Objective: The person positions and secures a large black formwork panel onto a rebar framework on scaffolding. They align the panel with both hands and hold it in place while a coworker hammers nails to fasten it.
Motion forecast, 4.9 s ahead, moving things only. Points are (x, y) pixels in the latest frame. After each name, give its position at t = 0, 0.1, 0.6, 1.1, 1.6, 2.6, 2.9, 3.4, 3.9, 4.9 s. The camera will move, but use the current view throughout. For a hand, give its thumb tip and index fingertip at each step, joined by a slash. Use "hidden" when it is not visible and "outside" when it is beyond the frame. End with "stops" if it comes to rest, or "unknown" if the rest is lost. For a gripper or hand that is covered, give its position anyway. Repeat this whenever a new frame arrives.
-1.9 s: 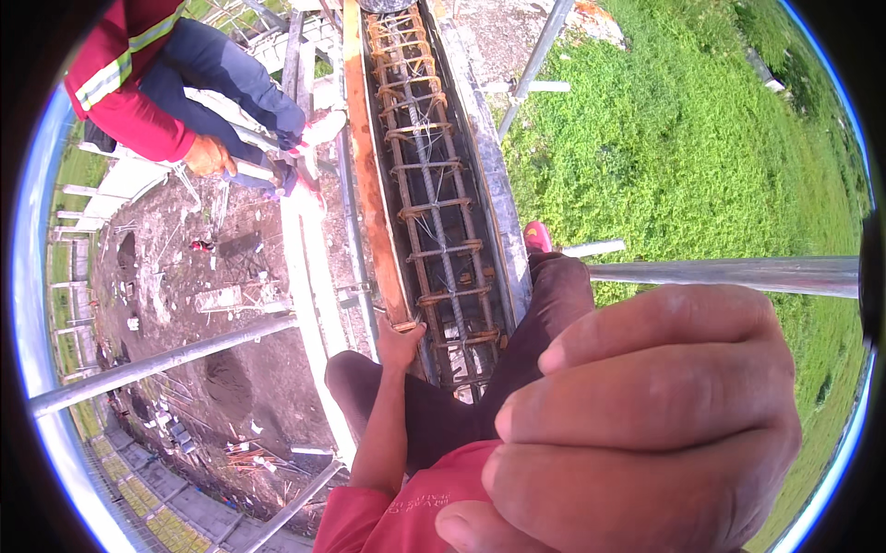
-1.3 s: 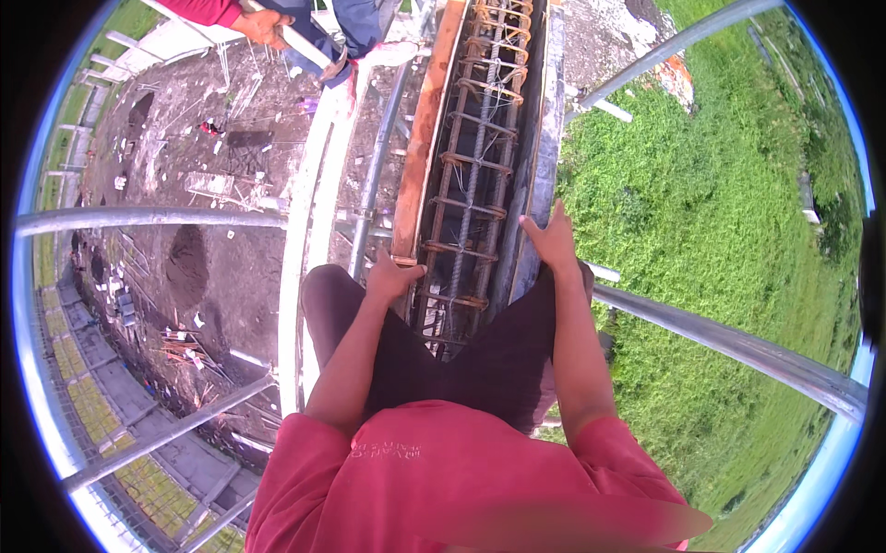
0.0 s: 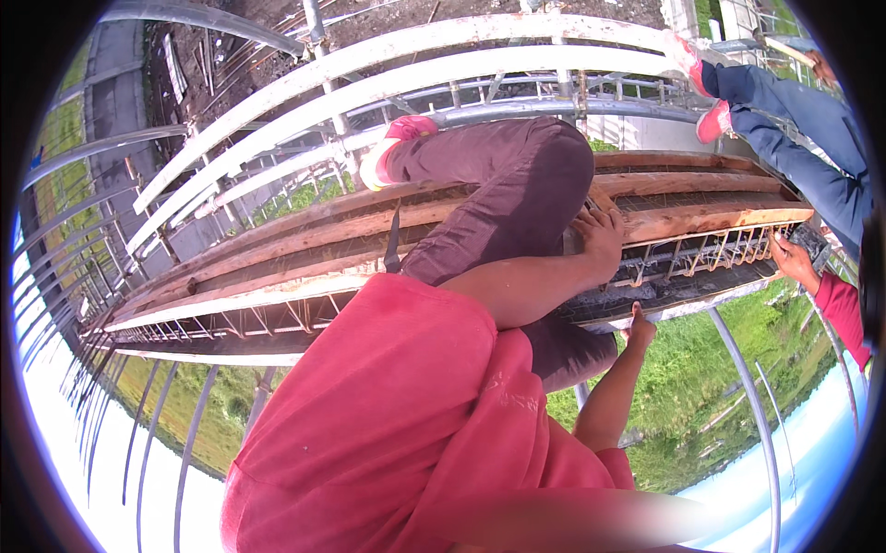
left hand: (607, 237)/(607, 209) (607, 238)/(608, 210) (602, 236)/(604, 207) (589, 233)/(595, 203) (579, 234)/(589, 197) (579, 221)/(587, 190) (580, 225)/(591, 191) (607, 185)/(588, 174) (627, 192)/(604, 194) (572, 244)/(585, 184)
right hand: (634, 300)/(637, 317) (634, 300)/(638, 320) (630, 301)/(650, 332) (626, 302)/(636, 324) (624, 301)/(633, 320) (625, 292)/(631, 310) (625, 293)/(631, 311) (625, 296)/(635, 318) (629, 299)/(639, 324) (624, 288)/(634, 312)

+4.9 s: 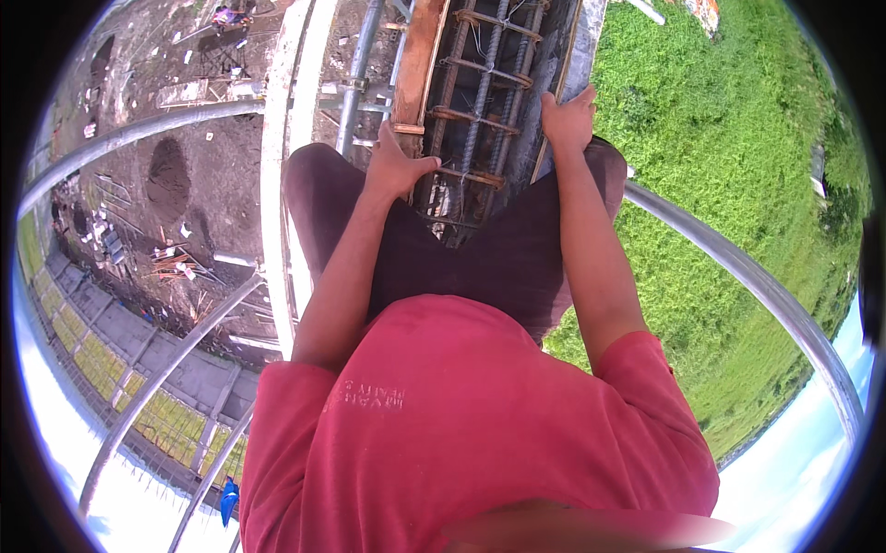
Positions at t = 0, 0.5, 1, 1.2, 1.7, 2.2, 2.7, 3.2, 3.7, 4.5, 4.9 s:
left hand: (434, 158)/(383, 123) (418, 145)/(374, 113) (412, 148)/(371, 118) (413, 149)/(371, 119) (369, 122)/(370, 141) (434, 143)/(405, 119) (430, 147)/(382, 115) (417, 146)/(373, 119) (427, 123)/(377, 116) (436, 117)/(394, 114) (439, 116)/(394, 113)
right hand: (546, 97)/(593, 91) (535, 98)/(584, 87) (537, 103)/(583, 90) (539, 103)/(586, 89) (549, 95)/(599, 85) (558, 91)/(608, 81) (547, 93)/(596, 85) (540, 93)/(583, 87) (539, 93)/(584, 85) (551, 83)/(593, 72) (551, 79)/(595, 69)

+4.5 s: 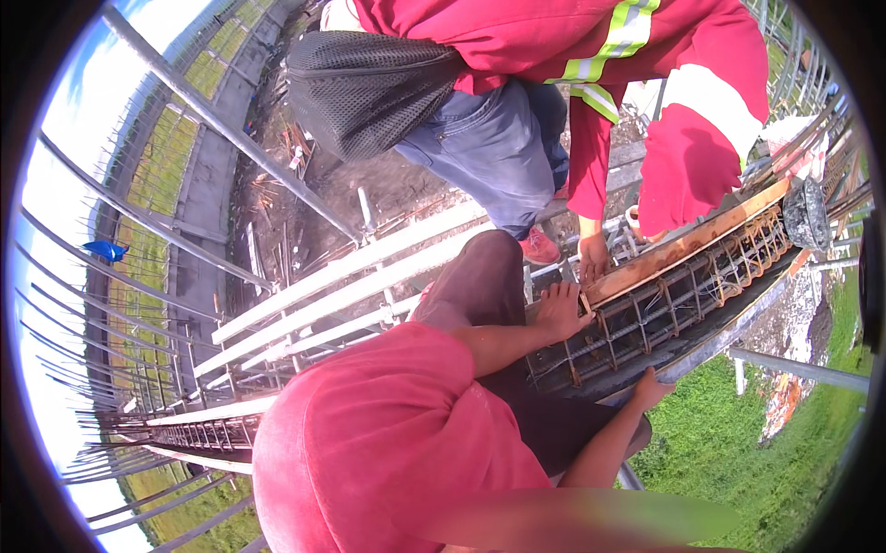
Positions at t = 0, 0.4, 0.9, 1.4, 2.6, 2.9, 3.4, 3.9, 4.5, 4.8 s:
left hand: (591, 316)/(576, 288) (592, 317)/(577, 288) (591, 319)/(578, 291) (589, 319)/(577, 291) (590, 320)/(579, 292) (590, 319)/(580, 291) (585, 319)/(572, 295) (578, 313)/(563, 287) (574, 305)/(558, 278) (572, 305)/(557, 275)

